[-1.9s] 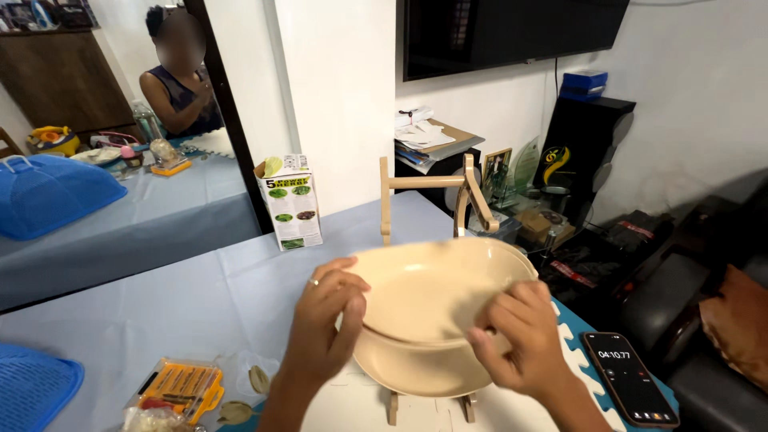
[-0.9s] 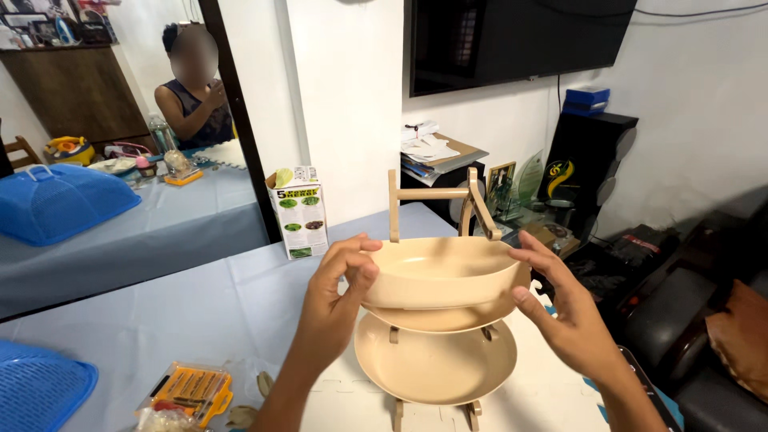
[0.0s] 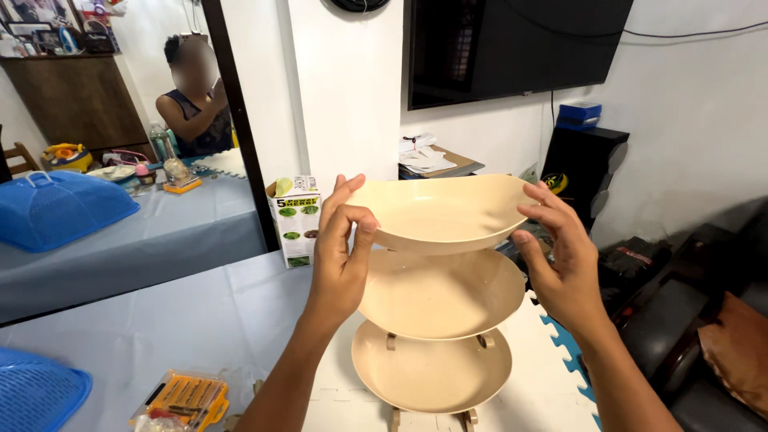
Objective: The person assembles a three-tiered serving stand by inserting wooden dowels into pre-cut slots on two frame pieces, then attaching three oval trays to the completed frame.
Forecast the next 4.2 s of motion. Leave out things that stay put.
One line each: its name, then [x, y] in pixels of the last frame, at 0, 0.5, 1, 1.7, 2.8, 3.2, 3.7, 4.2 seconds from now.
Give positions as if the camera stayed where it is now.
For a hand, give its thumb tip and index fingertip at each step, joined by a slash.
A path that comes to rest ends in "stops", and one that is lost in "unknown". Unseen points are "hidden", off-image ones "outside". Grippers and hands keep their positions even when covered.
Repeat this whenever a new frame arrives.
beige oval tray: [442, 212] [442, 207] [442, 207] [445, 196] [451, 192] [434, 186] [441, 197] [449, 191]
beige oval tray: [440, 293] [440, 293] [440, 293] [430, 276] [431, 265] [418, 257] [419, 272] [423, 270]
beige oval tray: [432, 370] [432, 370] [432, 370] [428, 348] [434, 334] [422, 328] [418, 347] [417, 340]
three-tier stand frame with dowels: [439, 340] [439, 340] [435, 341] [450, 322] [480, 294] [467, 279] [468, 299] [466, 299]
left hand: [374, 220]/[373, 227] [342, 278]/[316, 242] [402, 431]/[375, 402] [371, 382]/[370, 365] [316, 347]/[294, 353] [305, 352]/[293, 354] [323, 365]/[306, 353] [405, 400]/[395, 391]
right hand: [515, 236]/[519, 208] [562, 278]/[572, 249] [490, 362]/[492, 343] [465, 366]/[467, 329] [464, 361]/[468, 347] [447, 359]/[461, 348] [446, 379]/[469, 376] [442, 378]/[465, 380]

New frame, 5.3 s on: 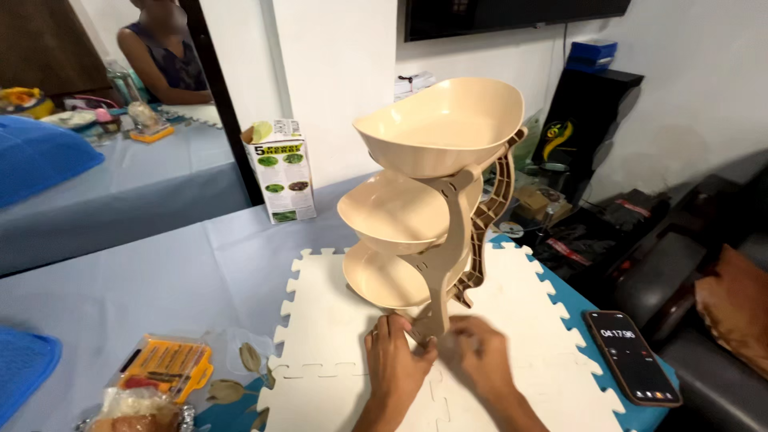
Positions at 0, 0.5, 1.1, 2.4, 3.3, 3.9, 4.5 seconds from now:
beige oval tray: [442, 126] [440, 125] [416, 134] [434, 106] [403, 110] stops
beige oval tray: [402, 211] [408, 206] [421, 216] [443, 191] [403, 203] stops
beige oval tray: [394, 275] [403, 269] [420, 288] [433, 269] [399, 275] [405, 271] [475, 289]
three-tier stand frame with dowels: [456, 245] [450, 240] [385, 253] [379, 220] [402, 243] [399, 251] [399, 251]
left hand: [433, 342]/[408, 326] [423, 337]/[392, 314] [359, 316]/[353, 310] [427, 349]/[404, 308] [372, 326]/[368, 308] [371, 324]/[358, 299] [373, 326]/[358, 292]
right hand: [454, 337]/[450, 324] [462, 331]/[482, 289] [456, 319]/[471, 285] [444, 314]/[462, 317] [438, 336]/[439, 332] [450, 311]/[461, 290] [500, 348]/[509, 342]

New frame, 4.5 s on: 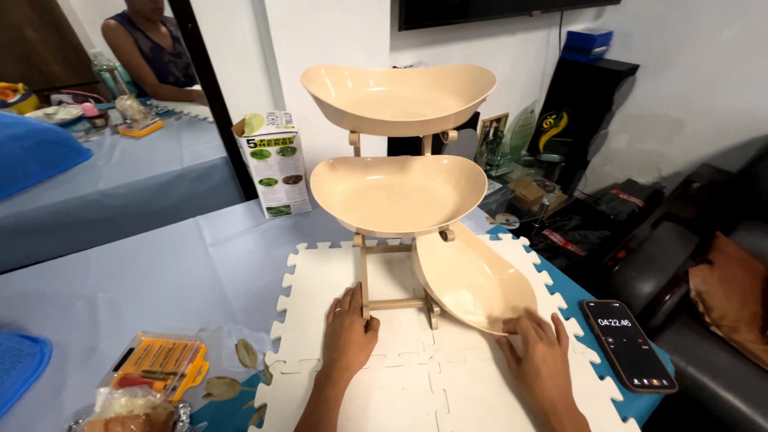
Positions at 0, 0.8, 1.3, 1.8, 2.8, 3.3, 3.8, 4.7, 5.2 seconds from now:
beige oval tray: [398, 98] [398, 98] [398, 98] [398, 98] [398, 98] [398, 98] [398, 98] [525, 225] [510, 278]
beige oval tray: [398, 193] [398, 193] [398, 193] [398, 193] [519, 276] [512, 279] [515, 279] [515, 279] hidden
beige oval tray: [474, 280] [514, 283] [510, 282] [505, 286] [505, 286] [505, 286] [505, 286] hidden hidden
left hand: [371, 318]/[356, 284] [372, 319]/[358, 285] [375, 318]/[358, 283] [390, 312]/[394, 302] stops
right hand: [499, 339]/[508, 333] [485, 334]/[493, 328] [488, 334]/[497, 324] [471, 238]/[470, 203] [507, 337]/[508, 323] [480, 329]/[490, 318] [482, 155]/[494, 95] [498, 298]/[504, 284] [488, 327]/[491, 317]

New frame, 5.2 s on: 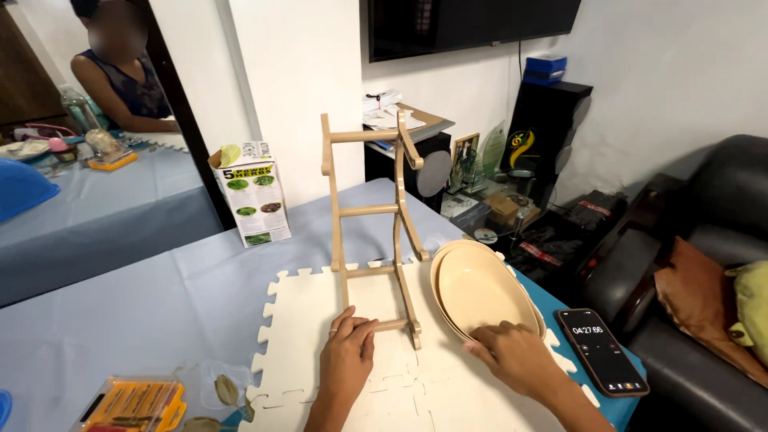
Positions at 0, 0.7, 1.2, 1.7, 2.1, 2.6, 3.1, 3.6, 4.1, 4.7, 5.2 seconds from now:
three-tier stand frame with dowels: [370, 222] [368, 227] [330, 233] [355, 240] [378, 232] [376, 244] [364, 253] [362, 256] [360, 257] [357, 256] [354, 253]
left hand: [370, 335]/[375, 324] [416, 358]/[392, 337] [400, 337]/[402, 331] [387, 332]/[403, 317] [364, 325]/[397, 313] [327, 311]/[356, 313] [320, 313]/[337, 341] [324, 322]/[342, 327] [321, 313]/[343, 308] [342, 292]/[317, 265] [314, 293]/[317, 261]
right hand: [468, 344]/[470, 334] [416, 354]/[424, 317] [415, 322]/[408, 305] [411, 335]/[410, 317] [424, 306]/[414, 305] [408, 313]/[407, 313] [397, 346]/[403, 329] [352, 359]/[357, 351] [358, 369]/[369, 367] [354, 348]/[348, 331] [346, 293]/[344, 285]

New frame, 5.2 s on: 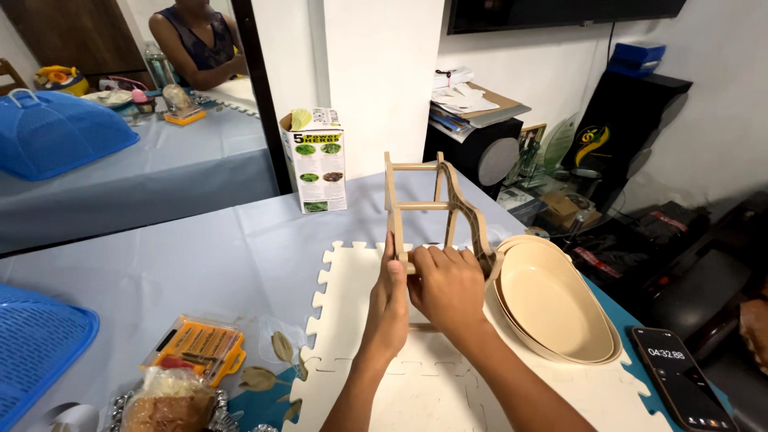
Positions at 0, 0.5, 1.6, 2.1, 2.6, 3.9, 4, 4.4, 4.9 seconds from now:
three-tier stand frame with dowels: [430, 228] [427, 228] [460, 247] [450, 248] [450, 236] [463, 244] [471, 249] [464, 252] [463, 253]
left hand: [392, 262]/[390, 231] [387, 253]/[392, 234] [418, 273]/[414, 290] [395, 276]/[406, 297] [394, 275]/[403, 298] [417, 279]/[404, 250] [431, 285]/[419, 263] [423, 304]/[430, 264] [425, 293]/[428, 263]
right hand: [416, 268]/[414, 259] [416, 288]/[429, 287] [406, 350]/[409, 326] [429, 312]/[428, 291] [414, 260]/[424, 259] [403, 304]/[407, 266] [408, 309]/[410, 268] [452, 274]/[466, 237] [456, 264]/[471, 259]

